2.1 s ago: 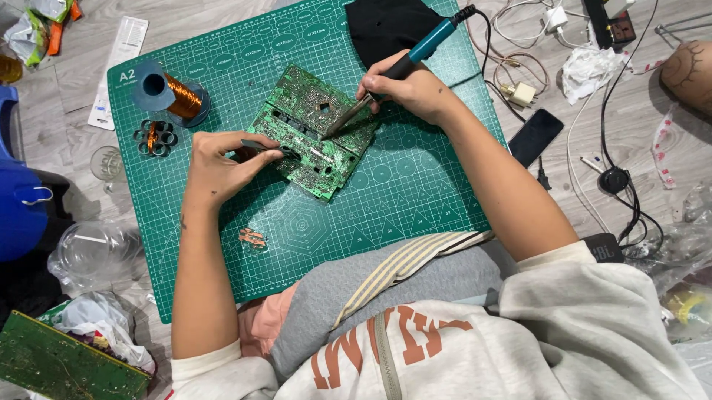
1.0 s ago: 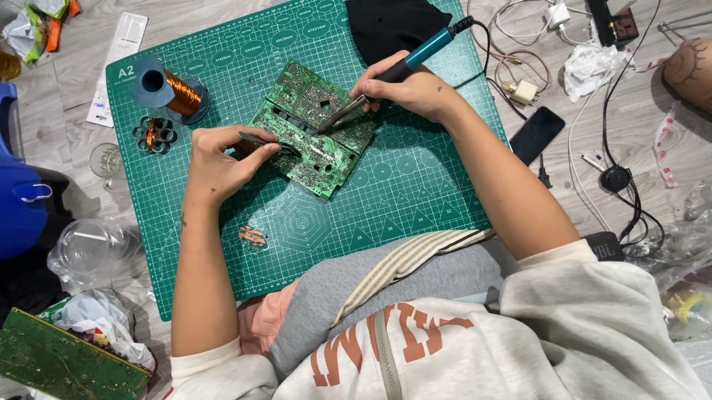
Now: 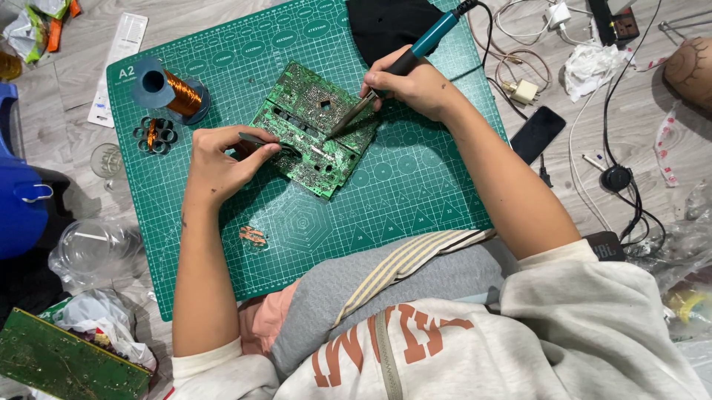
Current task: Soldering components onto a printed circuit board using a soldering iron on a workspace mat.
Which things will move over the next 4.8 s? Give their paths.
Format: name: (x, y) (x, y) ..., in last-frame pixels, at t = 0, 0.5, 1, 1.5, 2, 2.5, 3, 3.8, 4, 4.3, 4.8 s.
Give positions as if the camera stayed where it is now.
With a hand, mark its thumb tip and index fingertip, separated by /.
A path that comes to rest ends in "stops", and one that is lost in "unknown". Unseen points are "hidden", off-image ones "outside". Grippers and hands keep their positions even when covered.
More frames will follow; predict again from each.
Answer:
metal tweezers: (269, 144) (269, 144) (269, 145) (269, 145) (268, 144) (268, 146) (267, 145) (265, 144) (264, 143) (261, 143) (246, 143)
left hand: (276, 147)/(274, 137) (276, 147)/(272, 137) (276, 147)/(272, 137) (276, 148)/(271, 138) (274, 147)/(270, 137) (274, 149)/(271, 138) (274, 149)/(270, 138) (268, 149)/(271, 137) (268, 148)/(270, 140) (268, 146)/(270, 140) (253, 148)/(249, 139)
right hand: (367, 80)/(362, 92) (368, 77)/(366, 94) (369, 70)/(366, 89) (371, 63)/(370, 91) (368, 66)/(369, 94) (363, 78)/(360, 97) stops

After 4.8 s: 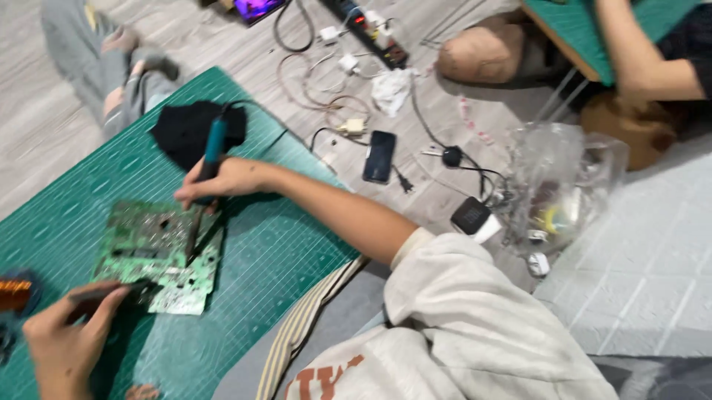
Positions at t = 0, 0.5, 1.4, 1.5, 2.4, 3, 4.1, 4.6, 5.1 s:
teal and black soldering iron: (207, 176) (209, 180) (214, 177) stops
metal tweezers: (109, 293) (108, 297) (123, 288) stops
left hand: (118, 293)/(110, 288) (117, 298)/(111, 293) (133, 287)/(129, 282) (136, 286)/(130, 285) (145, 288)/(136, 284) (143, 287)/(134, 285) (141, 288)/(132, 286) stops
right hand: (182, 196)/(188, 210) (184, 199)/(186, 212) (190, 202)/(197, 214) (191, 201)/(197, 212) (197, 198)/(204, 210) (199, 197)/(207, 209) (194, 193)/(203, 204) (192, 196)/(201, 207) (192, 197)/(202, 211)

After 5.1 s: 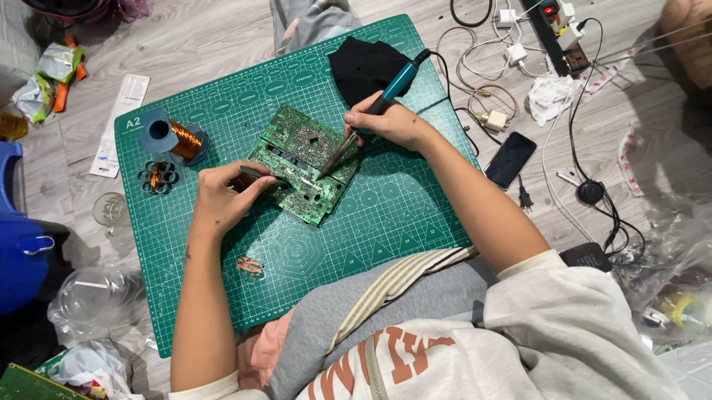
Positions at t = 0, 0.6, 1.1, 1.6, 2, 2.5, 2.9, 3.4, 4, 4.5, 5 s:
left hand: (271, 179)/(269, 173) (272, 180)/(269, 174) (270, 180)/(269, 176) (271, 185)/(270, 181) (257, 181)/(259, 176) (395, 372)/(410, 358) outside/(387, 399) (162, 181)/(171, 182) (235, 161)/(241, 161) (235, 160)/(242, 161) (250, 171)/(249, 170)

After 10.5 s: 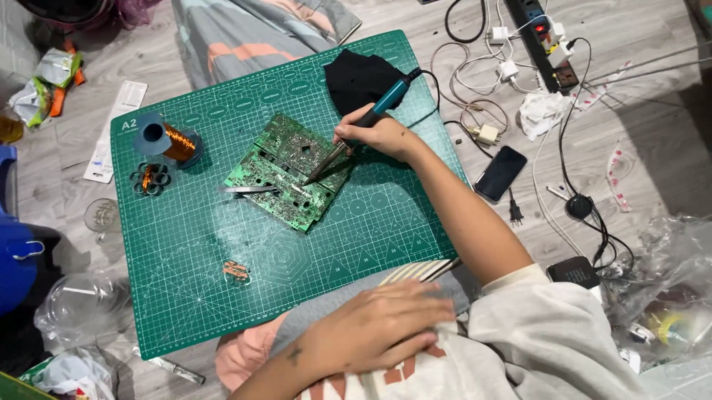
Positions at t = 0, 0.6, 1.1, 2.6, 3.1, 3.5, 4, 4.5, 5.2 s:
metal tweezers: (249, 190) (249, 190) (249, 190) (257, 187) (257, 182) (255, 169) stops
left hand: (433, 332)/(446, 311) (429, 317)/(433, 285) (424, 314)/(437, 289) (257, 190)/(258, 187) (264, 185)/(264, 171) (269, 176)/(265, 163) (272, 176)/(264, 170) (271, 170)/(262, 172) (261, 166)/(262, 163)

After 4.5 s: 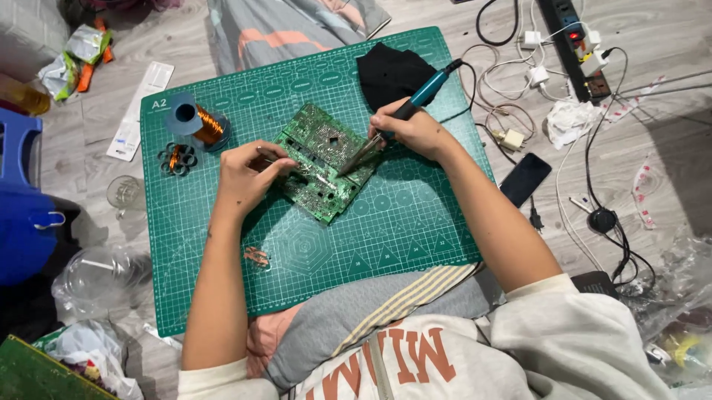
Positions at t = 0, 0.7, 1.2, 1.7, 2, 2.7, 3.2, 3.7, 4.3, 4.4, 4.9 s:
left hand: (295, 160)/(286, 161) (286, 155)/(287, 153) (292, 155)/(295, 154) (294, 153)/(297, 151) (294, 156)/(294, 154) (293, 159)/(286, 157) (293, 157)/(290, 157) stops

